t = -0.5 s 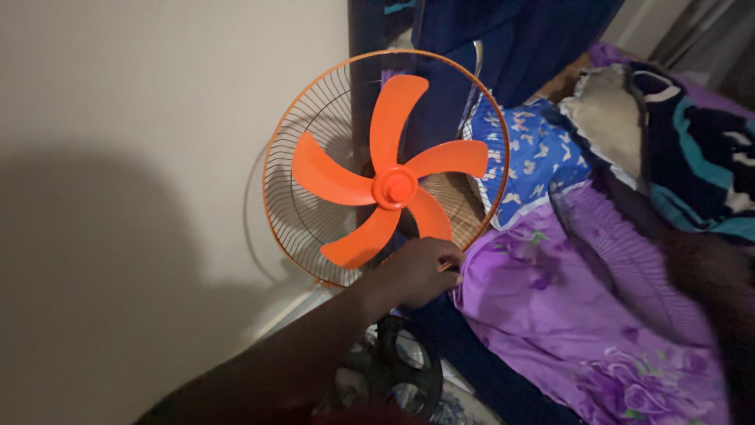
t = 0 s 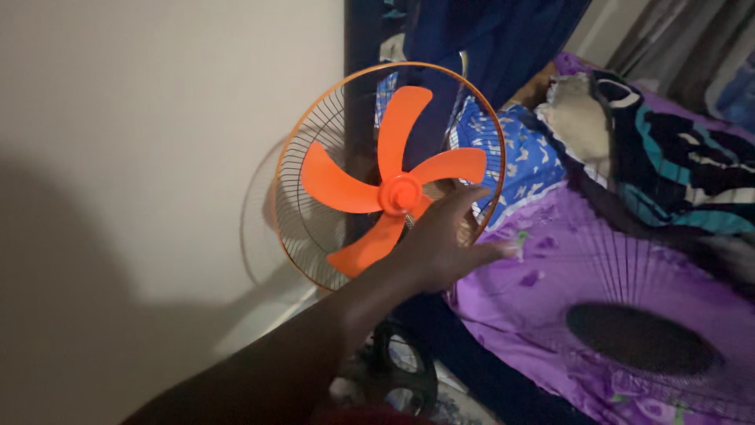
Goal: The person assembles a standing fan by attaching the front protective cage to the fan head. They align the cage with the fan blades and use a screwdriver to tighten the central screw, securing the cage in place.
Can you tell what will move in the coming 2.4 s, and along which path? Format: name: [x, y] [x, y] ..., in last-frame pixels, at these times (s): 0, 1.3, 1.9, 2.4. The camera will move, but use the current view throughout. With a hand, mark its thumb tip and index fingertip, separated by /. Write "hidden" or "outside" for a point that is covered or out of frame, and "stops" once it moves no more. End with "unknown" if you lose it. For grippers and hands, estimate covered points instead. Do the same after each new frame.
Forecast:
black wire front fan cage: [639, 331] [418, 193] [396, 180] [377, 177]
left hand: [507, 258]/[484, 192] [333, 191]/[298, 152] [321, 185]/[276, 149] [305, 185]/[271, 151]
right hand: [644, 217]/[639, 202] [505, 148]/[497, 141] [470, 133]/[471, 136] [467, 152]/[453, 137]

